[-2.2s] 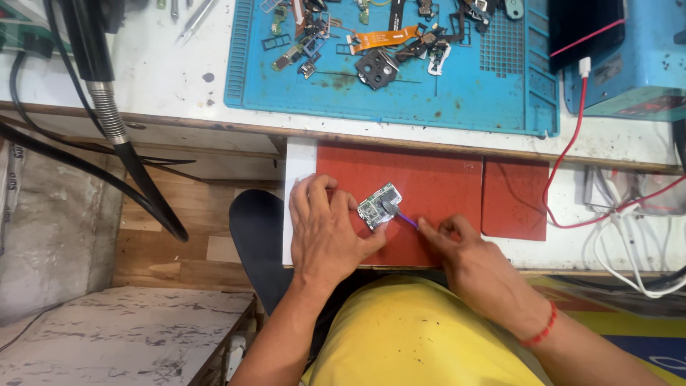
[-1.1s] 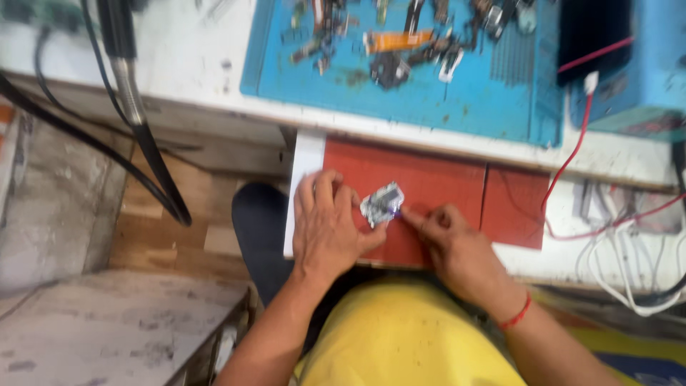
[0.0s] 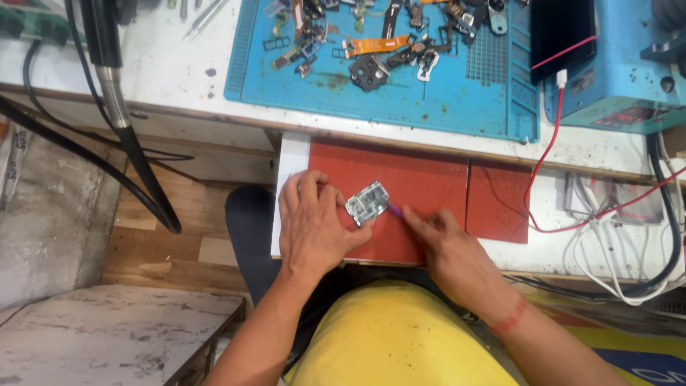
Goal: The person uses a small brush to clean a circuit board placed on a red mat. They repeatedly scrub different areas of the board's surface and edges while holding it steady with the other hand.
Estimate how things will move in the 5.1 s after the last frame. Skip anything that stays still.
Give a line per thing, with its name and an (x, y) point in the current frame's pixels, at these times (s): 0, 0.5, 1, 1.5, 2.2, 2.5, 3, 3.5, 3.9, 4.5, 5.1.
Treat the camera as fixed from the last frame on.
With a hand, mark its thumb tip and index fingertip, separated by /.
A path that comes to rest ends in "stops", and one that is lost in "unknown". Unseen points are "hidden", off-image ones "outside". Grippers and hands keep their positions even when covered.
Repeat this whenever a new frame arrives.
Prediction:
small purple-handled brush: (394, 210) (381, 196) (384, 203) (378, 195) (385, 195) (396, 180) (368, 190) (377, 186) (379, 192) stops
small green circuit board: (367, 203) (367, 205) (367, 201) (364, 200) (364, 200) (360, 205) (355, 204) (357, 201) stops
right hand: (433, 242)/(404, 202) (422, 232)/(394, 194) (426, 240)/(391, 198) (413, 235)/(391, 196) (421, 233)/(394, 192) (426, 209)/(403, 180) (406, 210)/(378, 190) (418, 216)/(385, 185) (414, 221)/(389, 193) (416, 227)/(386, 198) (409, 211)/(385, 190)

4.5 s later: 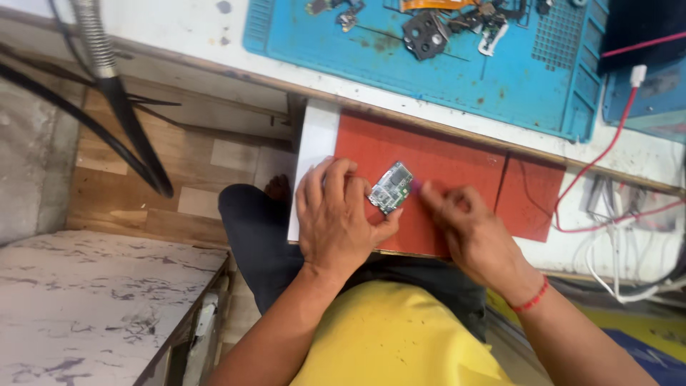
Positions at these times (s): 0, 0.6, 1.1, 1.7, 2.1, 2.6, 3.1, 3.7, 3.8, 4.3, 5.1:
small purple-handled brush: (414, 186) (412, 187) (413, 180) (406, 191) (400, 195) (403, 208) (381, 200) (402, 180) (395, 207) (392, 208) (402, 175)
right hand: (447, 228)/(420, 194) (443, 211)/(422, 186) (449, 212)/(425, 177) (443, 219)/(418, 186) (439, 227)/(414, 195) (438, 233)/(413, 204) (430, 230)/(399, 200) (439, 218)/(412, 185) (444, 235)/(405, 206) (434, 243)/(399, 212) (445, 211)/(416, 176)

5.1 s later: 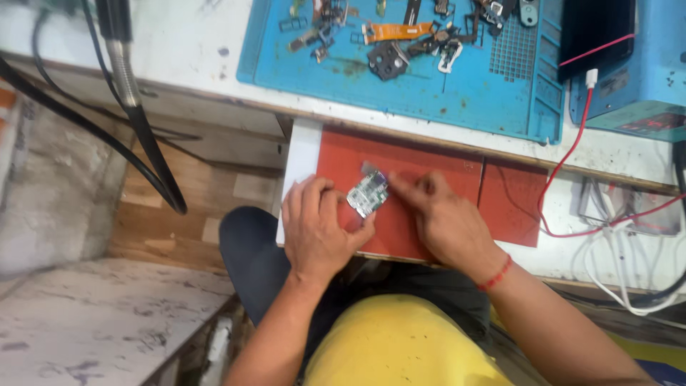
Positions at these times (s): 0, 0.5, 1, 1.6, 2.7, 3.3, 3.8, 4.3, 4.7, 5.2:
small purple-handled brush: (381, 176) (373, 204) (374, 197) (379, 186) (386, 179) (375, 209) (388, 188) (385, 192) (389, 181) (382, 175)
left hand: (369, 213)/(340, 197) (365, 212)/(342, 198) (369, 212)/(344, 192) (369, 209)/(344, 193) (370, 212)/(345, 195) (369, 215)/(342, 174) (369, 211)/(344, 185) (369, 216)/(346, 196) stops
right hand: (423, 208)/(393, 176) (409, 241)/(381, 210) (416, 231)/(388, 199) (418, 223)/(389, 186) (422, 211)/(398, 176) (428, 242)/(384, 202) (429, 223)/(401, 182) (422, 229)/(394, 189) (420, 214)/(401, 178) (417, 207)/(394, 172)

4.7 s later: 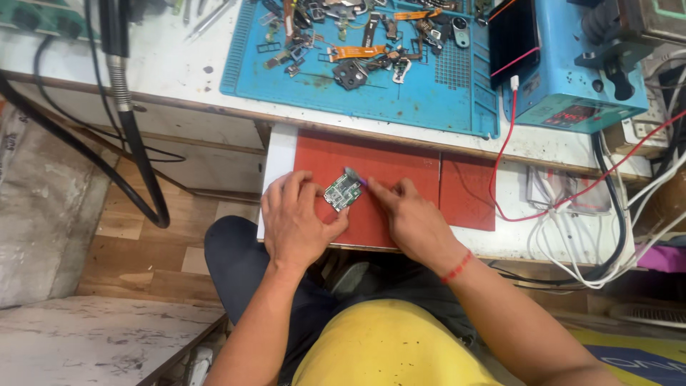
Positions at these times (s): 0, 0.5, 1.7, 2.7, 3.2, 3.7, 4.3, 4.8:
small purple-handled brush: (361, 181) (354, 177) (366, 195) (346, 202) (342, 202) (358, 191) (342, 207) (344, 197)
right hand: (390, 207)/(371, 177) (387, 203)/(365, 174) (405, 224)/(376, 193) (387, 226)/(354, 201) (390, 231)/(350, 200) (397, 218)/(367, 186) (382, 226)/(349, 206) (379, 219)/(352, 195)

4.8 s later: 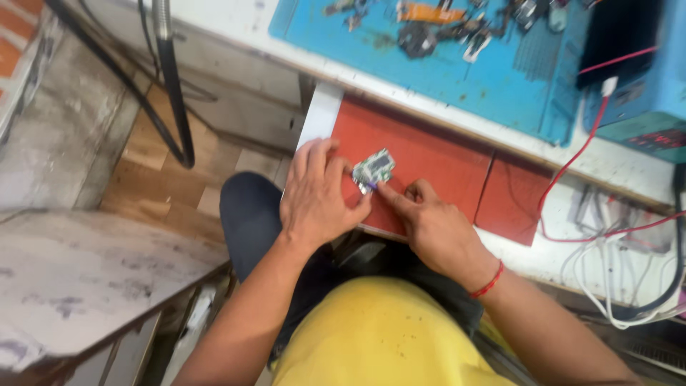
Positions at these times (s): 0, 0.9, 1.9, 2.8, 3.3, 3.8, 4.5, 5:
small purple-handled brush: (372, 184) (380, 184) (376, 180) (387, 174) (377, 180) (374, 179) (384, 167) (391, 167)
right hand: (406, 216)/(381, 184) (412, 216)/(389, 185) (412, 211)/(386, 177) (427, 213)/(395, 176) (415, 215)/(386, 184) (411, 214)/(382, 181) (417, 204)/(390, 168) (426, 202)/(399, 165)

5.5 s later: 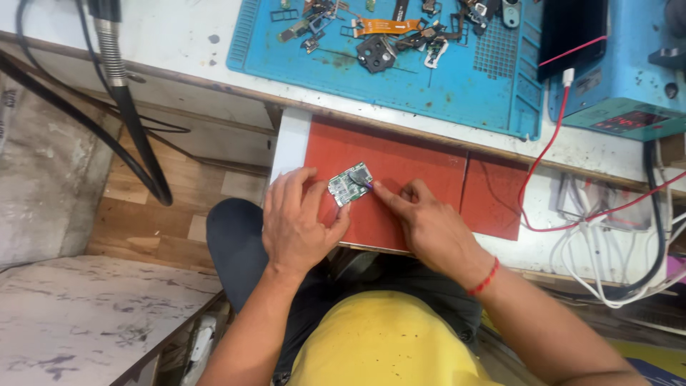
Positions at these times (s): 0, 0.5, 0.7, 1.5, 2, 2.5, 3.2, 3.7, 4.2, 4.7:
small purple-handled brush: (368, 184) (370, 181) (373, 165) (367, 208) (338, 194) (376, 178) (343, 201) (351, 195) (346, 200) (353, 199)
left hand: (346, 207)/(325, 185) (347, 208)/(325, 184) (347, 208)/(327, 184) (349, 209)/(320, 163) (346, 209)/(323, 166) (345, 205)/(323, 180) (344, 213)/(320, 190) (342, 209)/(318, 184) stops
right hand: (404, 216)/(377, 183) (410, 214)/(380, 178) (410, 199)/(385, 164) (408, 235)/(373, 204) (389, 227)/(350, 195) (408, 210)/(385, 179) (386, 228)/(353, 200) (391, 217)/(360, 188) (388, 228)/(358, 197) (391, 225)/(358, 193)

